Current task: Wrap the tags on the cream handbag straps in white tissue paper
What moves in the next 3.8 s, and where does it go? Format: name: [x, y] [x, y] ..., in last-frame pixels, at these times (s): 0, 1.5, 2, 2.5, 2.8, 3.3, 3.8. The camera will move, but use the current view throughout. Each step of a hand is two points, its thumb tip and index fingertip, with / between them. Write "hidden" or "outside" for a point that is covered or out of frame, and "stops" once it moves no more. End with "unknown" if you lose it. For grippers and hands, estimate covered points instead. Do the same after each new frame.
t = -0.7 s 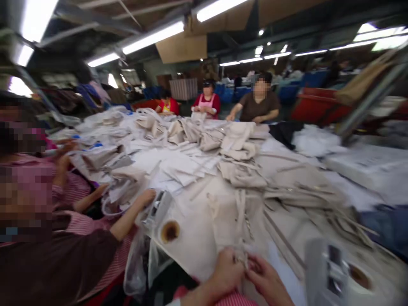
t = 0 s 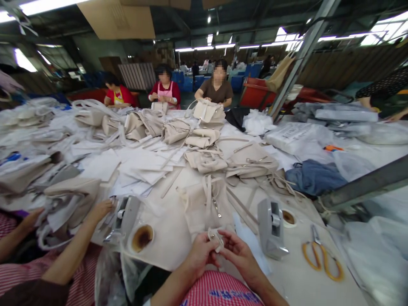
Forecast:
left hand: [224, 241]/[222, 241] [228, 277]/[229, 274] [226, 263]/[229, 269] [225, 284]/[225, 274] [223, 276]/[216, 271] [214, 274]/[220, 275] [215, 260]/[217, 267]
right hand: [221, 250]/[219, 233] [226, 270]/[229, 260] [224, 273]/[227, 265] [222, 270]/[226, 261] [226, 278]/[229, 273] [221, 277]/[224, 272] [224, 285]/[224, 275]

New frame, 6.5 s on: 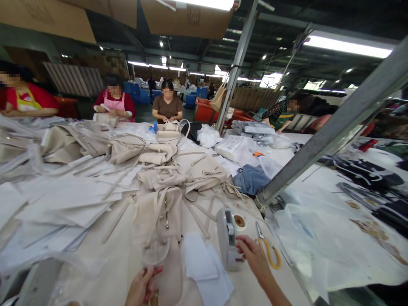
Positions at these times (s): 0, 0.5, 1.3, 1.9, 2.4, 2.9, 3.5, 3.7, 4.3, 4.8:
cream handbag with tag: [158, 231] [161, 236] [159, 241] [156, 242] [158, 242] [158, 241] [153, 242] stops
white tissue paper sheet: [199, 257] [199, 257] [199, 257] [195, 258] [196, 256] [186, 280] outside outside outside outside
left hand: [158, 264]/[154, 272] [156, 282]/[153, 287] [161, 297]/[159, 303] [177, 282]/[181, 284] [189, 278]/[194, 276] [189, 272]/[190, 275] [155, 304]/outside outside outside outside
right hand: [238, 242]/[232, 243] [244, 230]/[240, 227] [192, 285]/[188, 279] [195, 272]/[198, 281] [198, 261]/[204, 272] unknown

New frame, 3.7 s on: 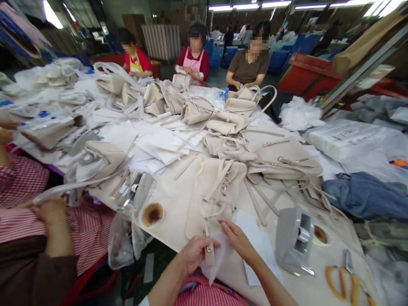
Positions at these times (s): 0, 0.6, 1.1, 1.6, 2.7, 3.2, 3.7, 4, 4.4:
white tissue paper sheet: [215, 253] [217, 259] [215, 253] [206, 246] [204, 249] [210, 250] [221, 250] [224, 246] [221, 247]
left hand: [214, 241]/[218, 247] [211, 241]/[215, 246] [204, 237]/[206, 241] [204, 242]/[202, 248] [199, 235]/[205, 234] unknown
right hand: [222, 225]/[217, 226] [227, 246]/[222, 247] [213, 235]/[209, 232] [206, 231]/[201, 233] [204, 239]/[204, 237] [209, 249]/[207, 241] [228, 285]/[240, 258] [216, 263]/[220, 251] [226, 265]/[224, 260]

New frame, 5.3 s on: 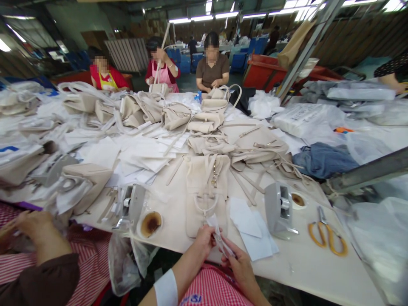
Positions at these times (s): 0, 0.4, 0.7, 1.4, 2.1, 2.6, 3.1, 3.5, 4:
white tissue paper sheet: [219, 237] [214, 236] [207, 243] [201, 227] [204, 242] [200, 243] [200, 242] [201, 230] [200, 224]
piece of clear tape: hidden hidden hidden hidden hidden hidden [291, 235] [208, 228] [200, 220]
left hand: [219, 226]/[217, 227] [206, 219]/[211, 227] [210, 230]/[207, 232] [200, 227]/[201, 228] [207, 226]/[205, 227] [203, 227]/[203, 226] [205, 225]/[204, 226] [203, 227]/[204, 230] [201, 230]/[202, 225]
right hand: [223, 249]/[219, 238] [220, 260]/[210, 246] [211, 250]/[207, 243] [199, 225]/[203, 228] [201, 223]/[204, 225] [298, 216]/[295, 222] [296, 235]/[299, 244] [214, 228]/[216, 234] [202, 226]/[204, 229]

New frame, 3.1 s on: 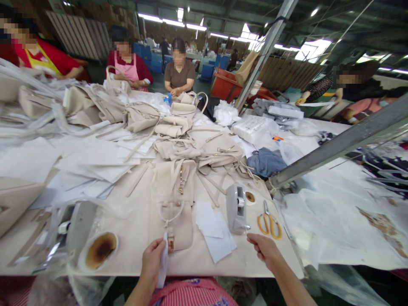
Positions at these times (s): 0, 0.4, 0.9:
white tissue paper sheet: [163, 262] [165, 246] [164, 240]
piece of clear tape: [246, 233] [171, 244] [164, 235]
right hand: [250, 232]/[252, 240] [177, 243]/[180, 249] [166, 242]/[168, 245]

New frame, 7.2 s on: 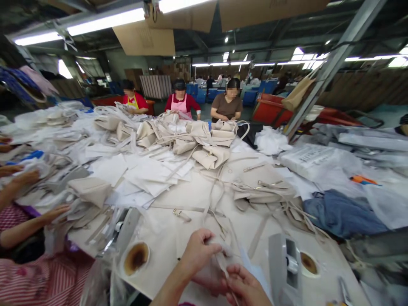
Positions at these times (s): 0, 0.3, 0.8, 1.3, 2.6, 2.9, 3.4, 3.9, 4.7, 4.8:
cream handbag with tag: [210, 247] [198, 241] [200, 238] [205, 249] [208, 246] stops
left hand: [218, 250]/[216, 249] [212, 237]/[208, 225] [212, 250]/[216, 248] [212, 297]/[218, 295] [219, 296]/[216, 295] [222, 295]/[217, 285] [226, 303]/[223, 284] [223, 295]/[213, 290] [219, 287]/[222, 295] [218, 285]/[222, 292]

